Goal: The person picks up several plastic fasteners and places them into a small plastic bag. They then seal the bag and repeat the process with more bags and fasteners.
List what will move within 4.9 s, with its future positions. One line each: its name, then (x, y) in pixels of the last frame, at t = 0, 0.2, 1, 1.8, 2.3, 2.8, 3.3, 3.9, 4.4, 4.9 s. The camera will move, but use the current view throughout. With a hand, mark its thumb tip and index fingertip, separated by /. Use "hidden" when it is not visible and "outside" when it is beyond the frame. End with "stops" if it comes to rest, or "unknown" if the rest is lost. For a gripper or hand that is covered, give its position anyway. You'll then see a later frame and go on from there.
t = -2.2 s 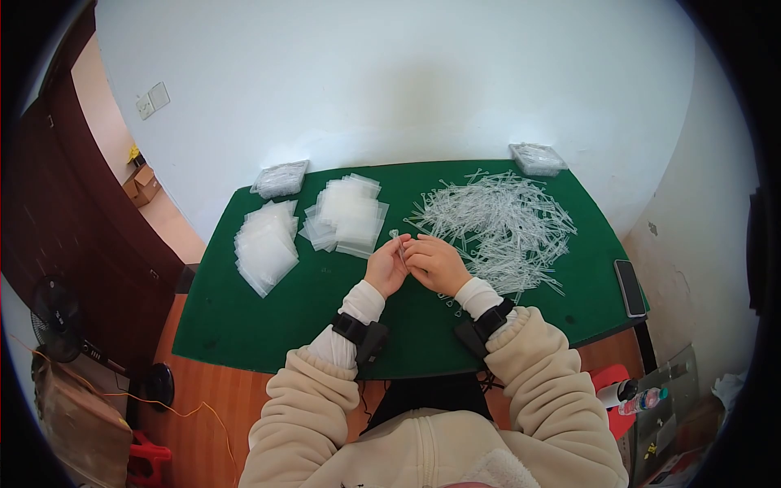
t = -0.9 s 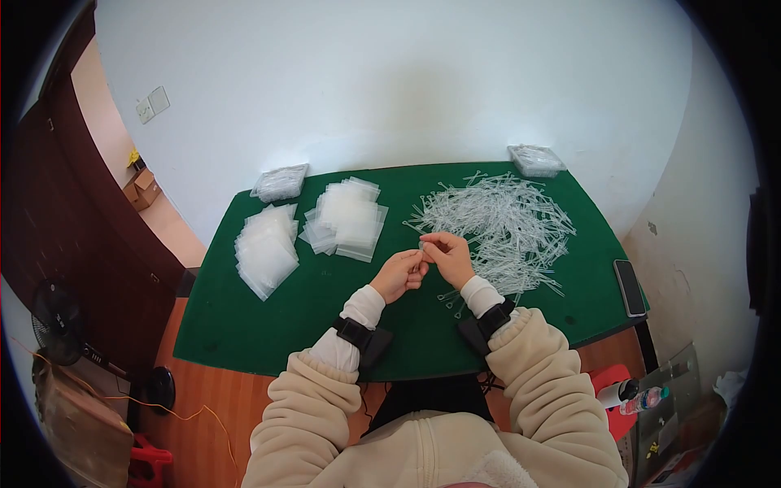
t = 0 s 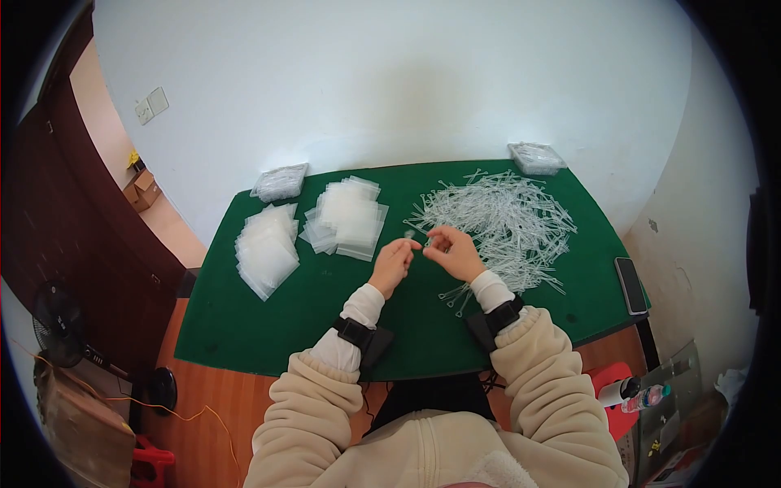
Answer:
bundle of clear plastic fasteners: (405, 245) (396, 243) (403, 247) (427, 269) (431, 268) (428, 259) (429, 258) (428, 261) (406, 247) (406, 246)
left hand: (409, 243)/(418, 250) (399, 238)/(409, 244) (407, 244)/(417, 248) (430, 255)/(443, 260) (433, 258)/(446, 262) (431, 256)/(442, 260) (431, 257)/(441, 262) (430, 261)/(437, 269) (409, 244)/(419, 250) (408, 244)/(419, 248)
right hand: (428, 261)/(429, 245) (448, 303)/(443, 276) (442, 258)/(443, 255) (442, 243)/(440, 241) (442, 243)/(442, 242) (439, 249)/(438, 246) (440, 250)/(438, 245) (437, 254)/(438, 252) (454, 264)/(455, 262) (441, 256)/(442, 255)

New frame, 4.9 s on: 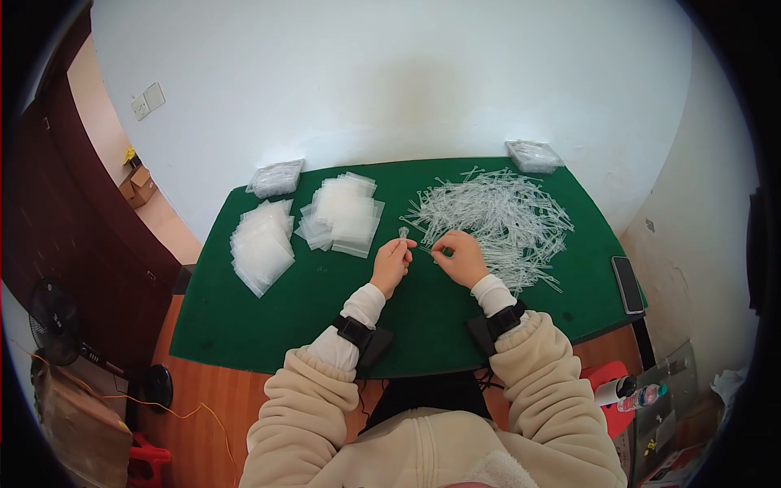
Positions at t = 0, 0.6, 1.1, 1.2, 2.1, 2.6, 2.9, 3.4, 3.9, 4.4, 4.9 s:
bundle of clear plastic fasteners: (402, 243) (406, 244) (416, 256) (410, 253) (401, 245) (406, 242) (406, 242) (405, 242) (398, 239) (413, 240) (386, 234)
left hand: (404, 241)/(415, 245) (409, 243)/(419, 246) (419, 249)/(430, 255) (412, 244)/(425, 249) (400, 239)/(410, 239) (410, 240)/(418, 245) (411, 240)/(418, 245) (410, 241)/(418, 245) (400, 237)/(411, 239) (416, 240)/(428, 244) (393, 232)/(400, 235)
right hand: (437, 253)/(438, 253) (438, 245)/(437, 234) (448, 238)/(448, 231) (453, 232)/(454, 230) (415, 269)/(416, 267) (444, 259)/(446, 256) (438, 267)/(440, 267) (437, 255)/(436, 249) (426, 255)/(422, 253) (422, 257)/(420, 262) (440, 259)/(442, 254)

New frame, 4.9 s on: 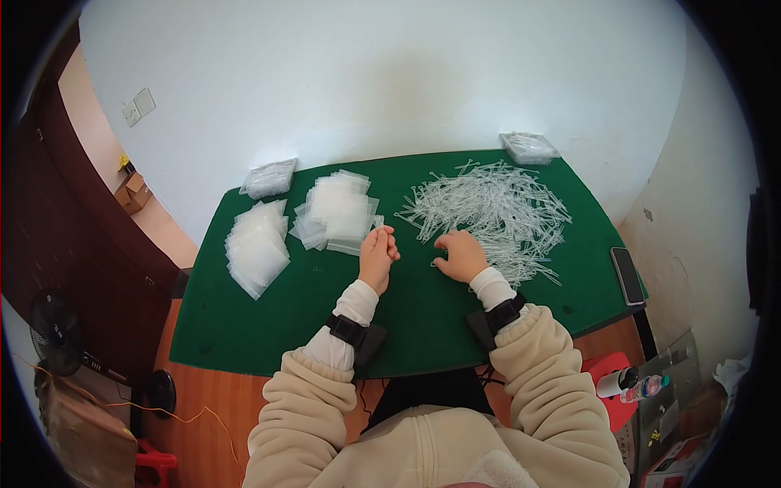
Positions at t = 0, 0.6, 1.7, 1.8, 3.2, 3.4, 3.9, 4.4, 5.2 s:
bundle of clear plastic fasteners: (379, 232) (397, 242) (424, 256) (425, 256) (411, 242) (402, 238) (403, 238) (405, 246) (401, 239)
left hand: (387, 230)/(394, 232) (399, 241)/(408, 244) (426, 255)/(438, 259) (426, 255)/(438, 259) (416, 247)/(423, 252) (407, 240)/(415, 244) (408, 240)/(416, 244) (406, 240)/(417, 243) (397, 235)/(408, 233)
right hand: (436, 256)/(438, 251) (441, 254)/(442, 252) (432, 238)/(430, 231) (431, 239)/(429, 232) (452, 244)/(453, 246) (443, 245)/(445, 244) (431, 254)/(428, 249) (438, 236)/(438, 231) (421, 260)/(419, 256)

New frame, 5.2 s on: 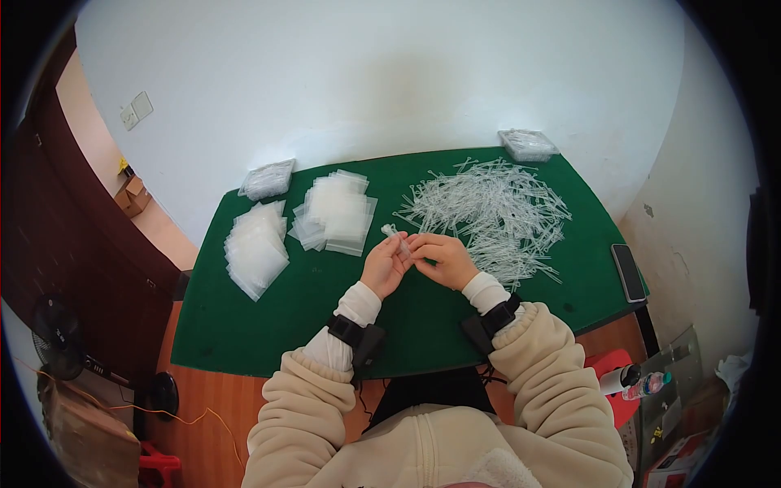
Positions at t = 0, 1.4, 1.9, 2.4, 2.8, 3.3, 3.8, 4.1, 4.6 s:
bundle of clear plastic fasteners: (398, 240) (396, 238) (396, 236) (397, 235) (408, 241) (418, 244) (418, 244) (402, 236) (390, 234)
left hand: (394, 236)/(406, 233) (391, 234)/(403, 231) (388, 232)/(401, 229) (391, 230)/(404, 228) (408, 243)/(417, 244) (420, 252)/(430, 253) (419, 249)/(430, 251) (409, 240)/(419, 240) (393, 234)/(401, 234)
right hand: (419, 261)/(417, 257) (418, 255)/(418, 253) (424, 251)/(424, 250) (420, 256)/(418, 255) (423, 250)/(424, 247) (430, 240)/(429, 230) (431, 240)/(430, 234) (440, 240)/(441, 237) (430, 253)/(433, 251)

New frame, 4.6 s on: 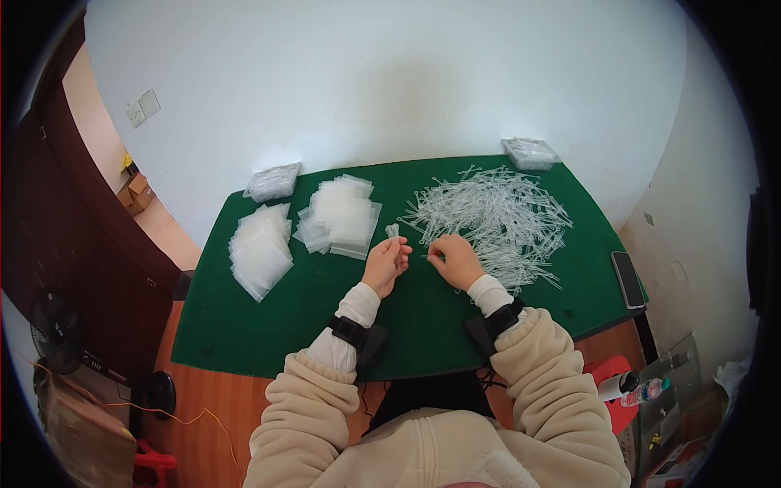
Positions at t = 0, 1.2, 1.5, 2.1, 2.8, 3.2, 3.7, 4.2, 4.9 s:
bundle of clear plastic fasteners: (394, 239) (398, 241) (399, 241) (402, 239) (421, 247) (422, 249) (401, 240) stops
left hand: (397, 240)/(405, 240) (394, 239)/(405, 236) (394, 237)/(405, 234) (402, 238)/(412, 237) (421, 255)/(425, 258) (421, 256)/(425, 258) (405, 243)/(413, 247) (404, 243)/(412, 246) (402, 239)/(412, 238)
right hand: (434, 259)/(437, 257) (421, 259)/(413, 247) (420, 259)/(412, 244) (419, 264)/(415, 244) (462, 257)/(465, 250) (468, 249)/(470, 249) (442, 247)/(443, 245) (438, 243)/(436, 238) (427, 256)/(424, 254)

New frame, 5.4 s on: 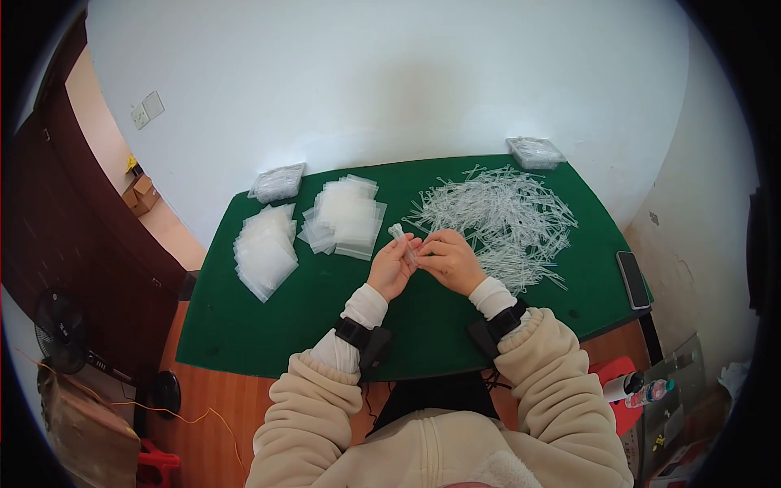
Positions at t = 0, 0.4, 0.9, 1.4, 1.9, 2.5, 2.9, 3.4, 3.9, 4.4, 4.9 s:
bundle of clear plastic fasteners: (404, 244) (405, 244) (425, 250) (424, 254) (417, 252) (321, 233) (331, 231) (336, 231) (382, 241) (384, 242) (395, 242)
small clear zip bag: hidden hidden (357, 238) (357, 238) (357, 238) (352, 241) (396, 276) (412, 277) (423, 265) (431, 271) (424, 254)
left hand: (401, 239)/(411, 236) (403, 240)/(411, 238) (426, 254)/(431, 255) (429, 261)/(429, 261) (417, 254)/(419, 256) (313, 225)/(321, 220) (325, 223)/(332, 220) (332, 223)/(339, 220) (378, 230)/(386, 230) (381, 234)/(389, 232) (394, 237)/(401, 235)
right hand: (425, 265)/(422, 261) (425, 268)/(421, 264) (430, 252)/(432, 246) (427, 259)/(429, 253) (426, 264)/(425, 256) (371, 260)/(361, 245) (422, 301)/(409, 288) (422, 300)/(415, 284) (411, 284)/(414, 247) (410, 284)/(416, 240) (412, 265)/(422, 225)

